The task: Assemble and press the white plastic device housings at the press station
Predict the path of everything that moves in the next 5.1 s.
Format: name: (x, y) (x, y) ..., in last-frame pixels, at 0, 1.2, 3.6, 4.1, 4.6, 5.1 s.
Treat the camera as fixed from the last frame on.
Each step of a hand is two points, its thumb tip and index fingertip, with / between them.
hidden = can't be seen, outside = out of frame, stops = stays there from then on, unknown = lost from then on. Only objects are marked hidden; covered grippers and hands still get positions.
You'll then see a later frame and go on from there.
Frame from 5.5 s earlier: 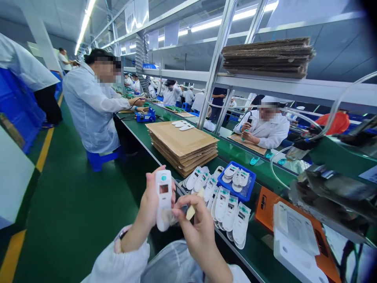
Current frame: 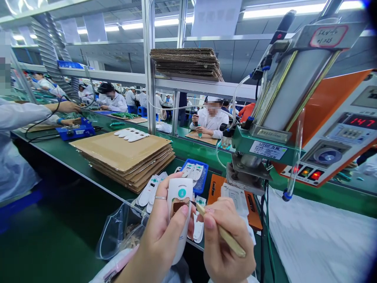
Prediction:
white plastic housing with teal button: (178, 219) (134, 218) (145, 138) stops
white plastic housing with teal button: hidden hidden hidden (196, 172) (190, 205) (182, 231)
bamboo tweezers: (221, 230) (192, 228) hidden hidden hidden (232, 227)
left hand: (187, 201)/(178, 176) (112, 194)/(140, 179) (178, 149)/(175, 145) (209, 164)/(205, 161) (200, 184)/(196, 177) (193, 205)/(186, 180)
right hand: (205, 221)/(203, 220) (174, 221)/(160, 216) unknown

